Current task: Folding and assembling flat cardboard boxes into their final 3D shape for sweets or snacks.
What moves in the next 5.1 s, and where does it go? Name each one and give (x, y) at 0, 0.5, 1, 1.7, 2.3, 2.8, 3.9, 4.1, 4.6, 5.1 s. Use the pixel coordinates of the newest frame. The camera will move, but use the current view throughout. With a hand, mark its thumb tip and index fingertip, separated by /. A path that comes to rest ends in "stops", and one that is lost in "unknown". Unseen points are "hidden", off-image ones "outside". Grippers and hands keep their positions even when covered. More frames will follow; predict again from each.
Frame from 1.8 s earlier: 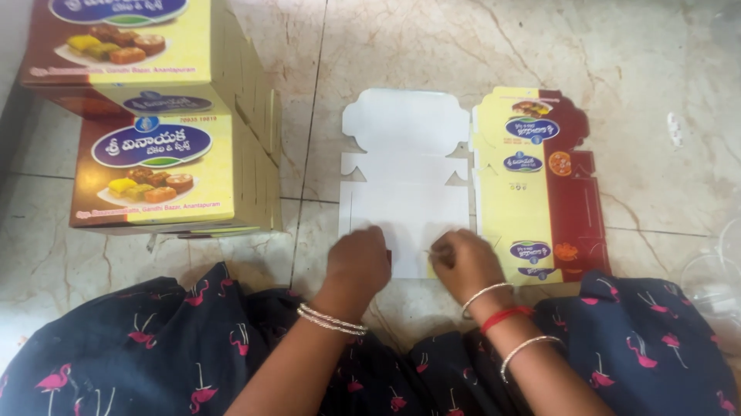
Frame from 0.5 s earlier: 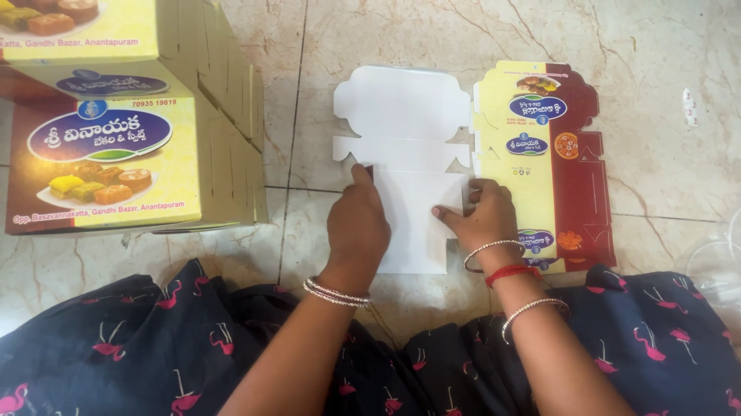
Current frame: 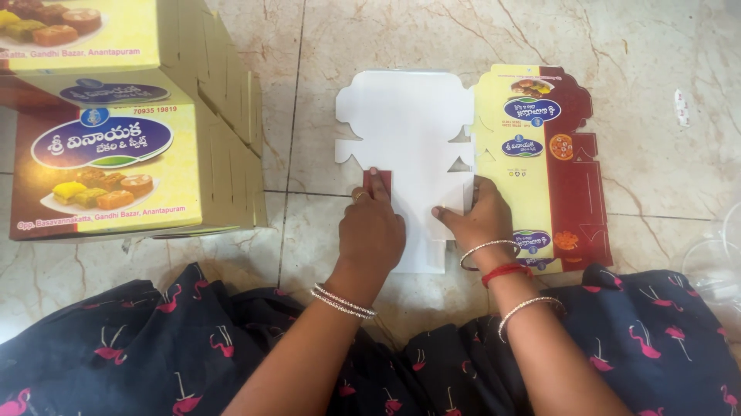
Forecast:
small yellow and maroon sweet box with white interior: (405, 176) (404, 179) (404, 177) (404, 176) (407, 183) (417, 187) stops
left hand: (393, 216)/(367, 170) (380, 218)/(364, 172) (381, 214)/(367, 171) (384, 203)/(368, 175) (390, 166)/(367, 157) (368, 172)/(344, 134) (406, 199)/(393, 162) (406, 193)/(395, 162) (393, 170)/(382, 158) (391, 147)/(357, 117)
right hand: (435, 211)/(466, 187) (441, 209)/(448, 171) (419, 227)/(427, 183) (404, 240)/(405, 191) (428, 188)/(472, 138) (440, 182)/(483, 140) (434, 195)/(441, 162) (441, 182)/(442, 171) (433, 177)/(466, 147) (439, 140)/(486, 118)

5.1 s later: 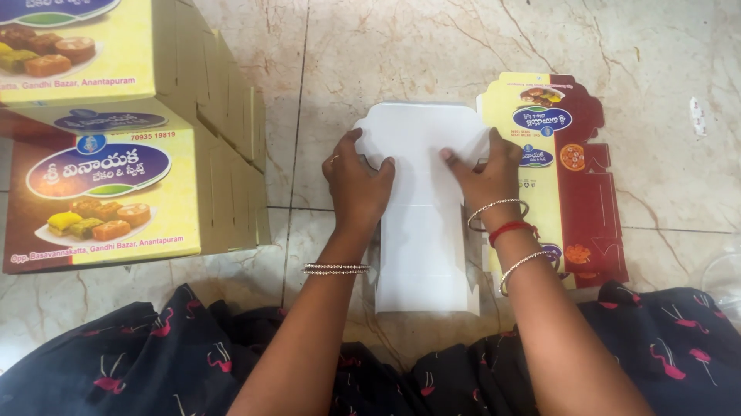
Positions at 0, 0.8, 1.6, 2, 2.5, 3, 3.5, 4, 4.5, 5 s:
small yellow and maroon sweet box with white interior: (421, 208) (423, 219) (421, 217) (422, 219) (428, 233) (416, 228) (406, 221) stops
left hand: (391, 163)/(357, 133) (396, 187)/(389, 130) (406, 185)/(395, 128) (406, 185)/(398, 137) (433, 178)/(428, 151) (481, 248)/(447, 258) (463, 196)/(464, 229) (460, 185)/(460, 214) (457, 203)/(459, 208) (460, 206)/(462, 206)
right hand: (441, 155)/(489, 131) (447, 167)/(453, 128) (416, 179)/(433, 124) (427, 180)/(428, 127) (466, 295)/(499, 259) (503, 290)/(508, 275) (520, 214)/(513, 206) (501, 207)/(495, 200) (497, 200)/(494, 195) (491, 205)/(491, 201)

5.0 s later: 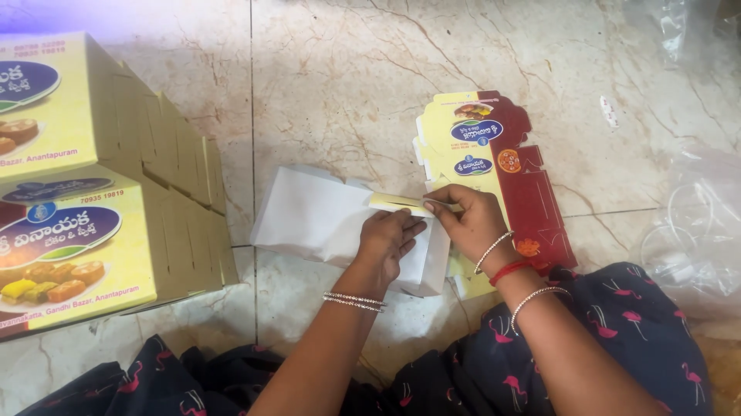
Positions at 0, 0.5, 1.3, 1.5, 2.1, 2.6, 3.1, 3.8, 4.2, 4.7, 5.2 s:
small yellow and maroon sweet box with white interior: (353, 226) (352, 228) (352, 228) (352, 226) (349, 229) (346, 231) (347, 233) (333, 243) (331, 258) (342, 257) (337, 252)
left hand: (406, 210)/(409, 210) (406, 211)/(407, 210) (406, 213)/(400, 212) (409, 213)/(405, 212) (399, 210)/(412, 209) (390, 286)/(400, 261) (391, 294)/(388, 278) (380, 258)/(377, 256) (388, 266)/(384, 261) (402, 267)/(398, 260) (396, 252)/(391, 246)
right hand: (428, 206)/(428, 202) (426, 212)/(424, 207) (426, 217)/(421, 210) (426, 214)/(421, 210) (421, 210)/(417, 207) (415, 291)/(408, 256) (412, 296)/(411, 288) (425, 278)/(428, 258) (417, 270)/(419, 267) (422, 260)/(408, 255) (433, 287)/(432, 255)

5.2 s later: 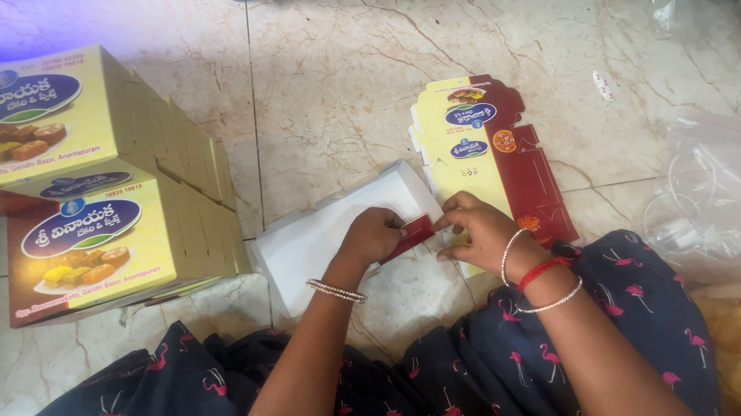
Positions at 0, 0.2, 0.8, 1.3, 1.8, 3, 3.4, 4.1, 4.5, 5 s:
small yellow and maroon sweet box with white interior: (347, 236) (346, 233) (348, 235) (348, 233) (385, 257) (399, 240) (390, 236) (385, 230) (381, 229) (377, 226)
left hand: (403, 233)/(399, 229) (420, 231)/(403, 240) (410, 230)/(405, 226) (413, 233)/(420, 229) (416, 213)/(417, 210) (398, 198)/(394, 199) (398, 199)/(396, 202) (398, 199)/(404, 201) (383, 201)/(395, 201) (357, 231)/(371, 212)
right hand: (439, 260)/(436, 231) (429, 232)/(432, 226) (434, 229)/(423, 221) (430, 228)/(422, 231) (428, 200)/(431, 188) (417, 201)/(413, 195) (410, 195)/(415, 183) (408, 194)/(402, 193) (408, 200)/(412, 179) (374, 299)/(370, 288)

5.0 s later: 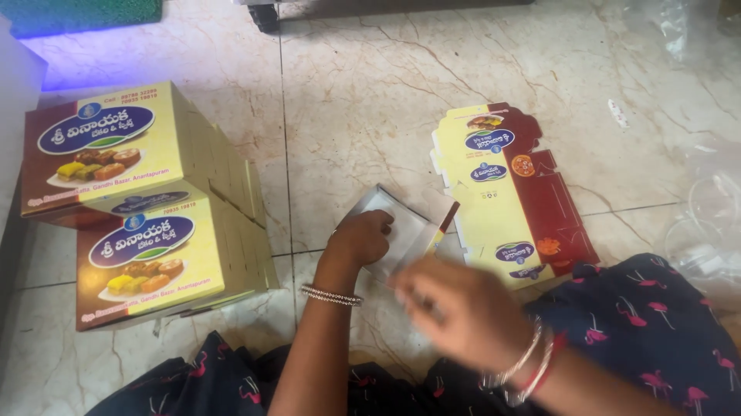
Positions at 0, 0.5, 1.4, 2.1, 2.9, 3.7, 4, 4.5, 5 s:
small yellow and maroon sweet box with white interior: (396, 233) (380, 203) (392, 203) (388, 203) (389, 215) (400, 233) (405, 239) (404, 239) (403, 231)
left hand: (377, 237)/(390, 221) (365, 252)/(368, 249) (393, 250)/(406, 243) (409, 252)/(415, 247) (367, 193)/(340, 160) (351, 235)/(354, 194) (365, 260)/(363, 230) (358, 237)/(369, 227) (363, 237)/(366, 219)
right hand: (402, 297)/(397, 287) (421, 294)/(401, 256) (429, 248)/(424, 242) (424, 258)/(416, 253) (420, 230)/(451, 200) (442, 257)/(435, 212) (445, 254)/(433, 208) (450, 232)/(433, 215) (442, 225)/(434, 204)

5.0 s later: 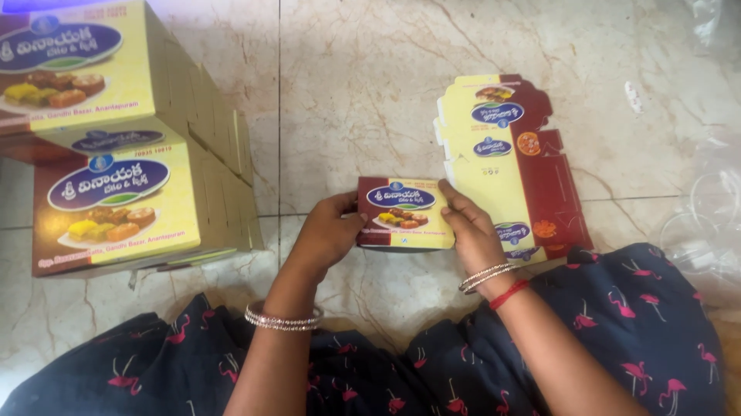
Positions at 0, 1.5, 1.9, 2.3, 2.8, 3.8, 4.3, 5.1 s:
small yellow and maroon sweet box with white interior: (404, 214) (396, 210) (398, 210) (397, 211) (399, 210) (406, 218) (404, 221) (351, 221)
left hand: (363, 216)/(366, 198) (367, 239)/(348, 183) (363, 235)/(350, 182) (347, 233)/(350, 183) (386, 245)/(346, 189) (359, 231)/(363, 205) (364, 248)/(369, 189) (293, 269)/(276, 190)
right hand: (446, 211)/(439, 188) (407, 251)/(416, 193) (408, 252)/(400, 201) (406, 252)/(403, 203) (405, 262)/(402, 203) (410, 255)/(364, 229) (396, 267)/(413, 201) (377, 284)/(410, 189)

